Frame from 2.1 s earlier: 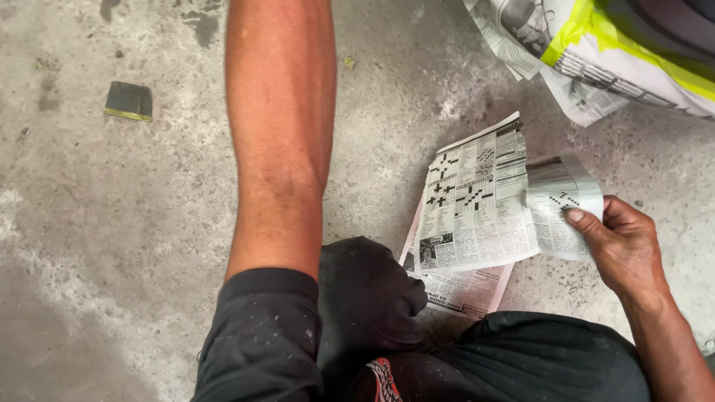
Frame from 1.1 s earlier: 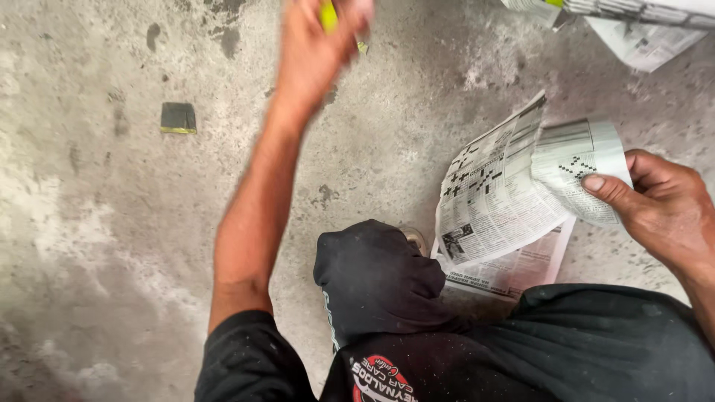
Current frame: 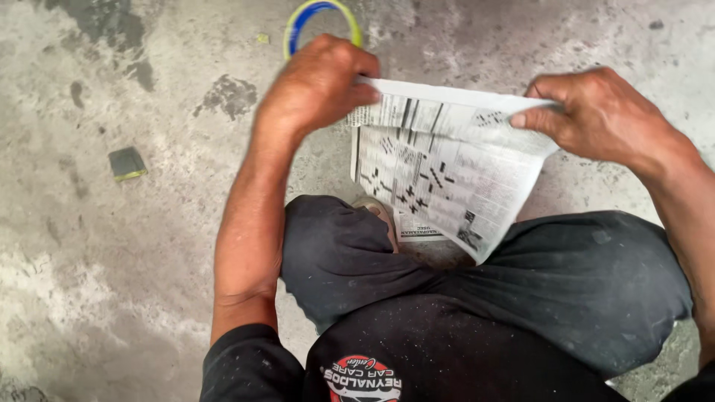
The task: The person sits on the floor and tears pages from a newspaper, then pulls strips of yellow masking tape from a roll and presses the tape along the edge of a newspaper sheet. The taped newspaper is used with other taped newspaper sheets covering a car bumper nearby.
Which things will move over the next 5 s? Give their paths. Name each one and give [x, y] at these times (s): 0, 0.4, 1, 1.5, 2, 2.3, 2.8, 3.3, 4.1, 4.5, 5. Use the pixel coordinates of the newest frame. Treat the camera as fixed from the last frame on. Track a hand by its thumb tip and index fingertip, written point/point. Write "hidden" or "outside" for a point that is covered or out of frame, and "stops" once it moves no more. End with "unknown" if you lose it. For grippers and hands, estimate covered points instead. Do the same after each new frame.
yellow masking tape roll: [323, 33] [287, 25] [357, 26] [447, 96] [409, 41] [404, 40] outside outside [453, 36] [444, 40] [435, 30]
newspaper sheet with crossword: [441, 173] [446, 153] [399, 131] [441, 158] [426, 169] [438, 132] [497, 112] [495, 108] [507, 125] [523, 155] [497, 142]
left hand: [376, 96]/[375, 86] [356, 63]/[348, 51] [420, 90]/[425, 81] [468, 180]/[466, 167] [443, 105]/[448, 101] [401, 128]/[413, 130] [452, 125]/outside [484, 69]/[493, 54] [484, 102]/[485, 92] [485, 109]/[475, 100] [481, 95]/[467, 88]
right hand: [518, 127]/[532, 114] [507, 92]/[514, 90] [433, 132]/[412, 102] [475, 137]/[464, 83] [460, 136]/[448, 92] [440, 159]/[409, 133] [509, 133]/[520, 117] [509, 100]/[525, 67] [500, 101]/[519, 92] [498, 112]/[498, 107] [508, 121]/[515, 124]

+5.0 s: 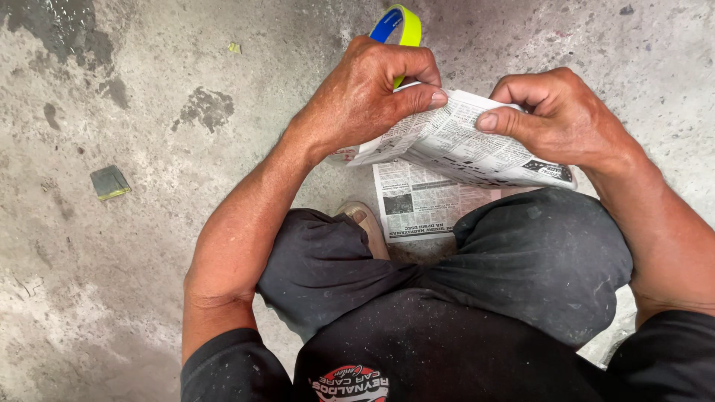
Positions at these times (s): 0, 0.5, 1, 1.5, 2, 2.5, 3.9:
yellow masking tape roll: [397, 39] [364, 25] [348, 29] [345, 26] [344, 20] [353, 36] hidden
newspaper sheet with crossword: [469, 145] [485, 136] [478, 83] [489, 93] [482, 114] [458, 98] [432, 177]
long narrow newspaper strip: hidden hidden [411, 40] [397, 69] [407, 52] [408, 45] [265, 79]
left hand: [447, 102]/[434, 95] [424, 93]/[417, 74] [412, 29]/[411, 15] [402, 18]/[403, 10] [401, 19]/outside [408, 45]/[406, 26] [147, 69]/[158, 84]
right hand: [480, 123]/[488, 124] [494, 100]/[501, 109] [541, 74]/[546, 76] [563, 51]/[567, 59] [554, 62]/[557, 68] [535, 108]/[537, 111] [481, 129]/[491, 132]

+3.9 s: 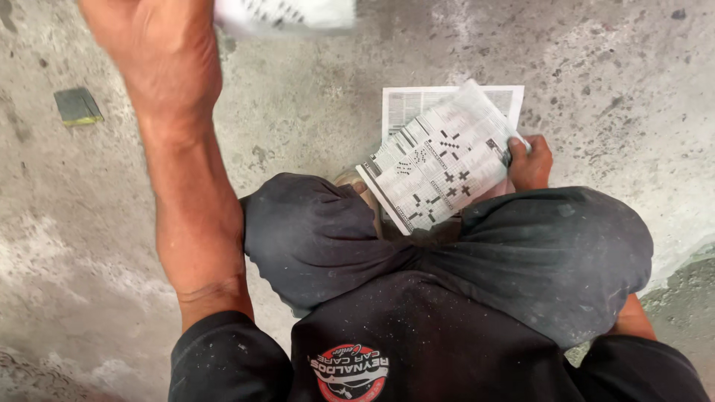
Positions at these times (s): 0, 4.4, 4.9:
long narrow newspaper strip: [286, 15] [479, 86] [477, 76]
gray square pad with yellow edge: [77, 106] hidden [412, 158]
right hand: [504, 116]/[512, 121] [499, 90]/[515, 92] [501, 126]/[509, 119]

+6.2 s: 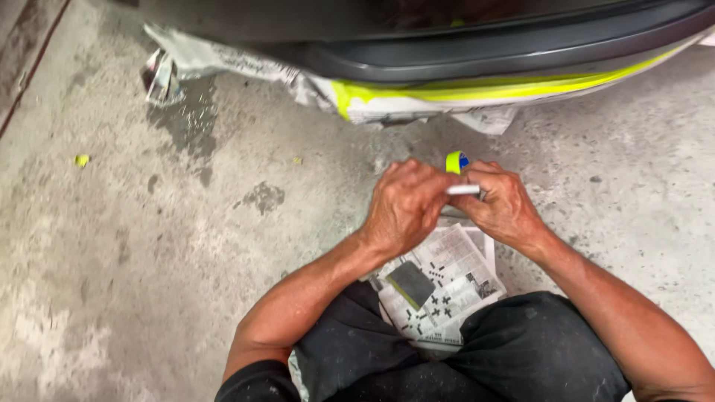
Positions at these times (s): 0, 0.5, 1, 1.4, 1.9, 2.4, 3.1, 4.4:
yellow masking tape roll: [457, 165] [457, 170] [462, 156] [441, 160] [509, 126] [557, 202] [547, 202] [418, 186]
long narrow newspaper strip: [460, 192] [396, 172] [402, 173] [408, 181] [448, 186] [459, 166] [440, 164] [325, 184]
left hand: [444, 191]/[455, 175] [352, 142]/[347, 135] [371, 155]/[372, 152] [424, 194]/[426, 170] [421, 208]/[422, 200] [349, 150]/[343, 153] [327, 132]/[330, 139] [421, 194]/[423, 166]
right hand: [451, 200]/[454, 186] [443, 206]/[462, 199] [442, 199]/[448, 171] [436, 196]/[438, 189] [508, 157]/[512, 163] [578, 174]/[586, 177] [542, 177]/[548, 183] [444, 208]/[431, 206]

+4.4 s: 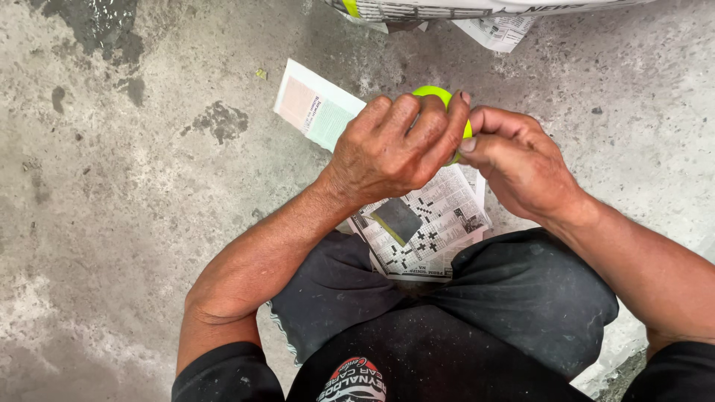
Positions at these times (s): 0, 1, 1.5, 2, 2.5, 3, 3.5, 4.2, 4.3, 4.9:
yellow masking tape roll: [444, 117] [429, 126] [449, 124] [466, 137] [459, 97] [470, 96] [450, 133] [448, 134] [454, 135] [453, 117]
long narrow newspaper strip: [324, 112] [413, 150] [408, 146] [403, 142] [407, 140] [410, 137] hidden hidden hidden hidden
left hand: [448, 128]/[461, 92] [412, 100]/[420, 76] [435, 119]/[448, 85] [442, 172]/[442, 147] [452, 152]/[445, 145] [440, 142]/[434, 121] [462, 152]/[472, 110] [443, 111]/[452, 84] [447, 116]/[448, 88] [425, 102]/[445, 74]
right hand: [468, 145]/[454, 142] [455, 167]/[442, 161] [472, 159]/[461, 148] [500, 144]/[495, 112] [492, 128]/[471, 109] [477, 150]/[469, 138] [483, 161]/[463, 159] [477, 168]/[457, 162] [483, 167]/[461, 161] [484, 155]/[468, 151]

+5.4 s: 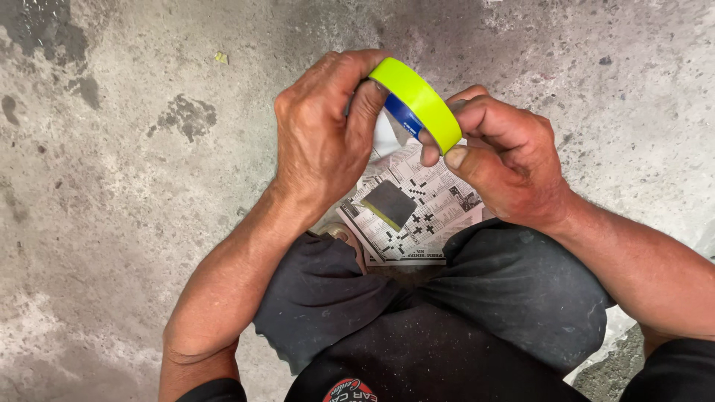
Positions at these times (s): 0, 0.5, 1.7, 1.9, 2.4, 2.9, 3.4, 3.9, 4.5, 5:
yellow masking tape roll: [413, 106] [413, 109] [407, 109] [411, 109] [402, 116] [402, 123] [403, 120] [416, 109] [451, 118] [485, 120]
long narrow newspaper strip: [383, 136] [385, 139] [311, 144] [321, 141] [283, 94] [279, 113] [276, 112] [276, 80] [297, 115] [274, 128]
left hand: [384, 83]/[385, 62] [384, 82]/[383, 73] [398, 92]/[397, 107] [409, 99]/[413, 100] [389, 85]/[394, 68] [392, 88]/[402, 67] [396, 89]/[410, 74] [398, 93]/[398, 49] [397, 139]/[407, 102] [445, 183]/[442, 157]
right hand: [453, 149]/[438, 145] [449, 155]/[434, 151] [434, 169]/[419, 158] [433, 169]/[419, 154] [437, 172]/[419, 160] [436, 182]/[415, 169] [434, 177]/[418, 164] [455, 150]/[457, 143] [511, 130]/[492, 120] [550, 97]/[524, 83]

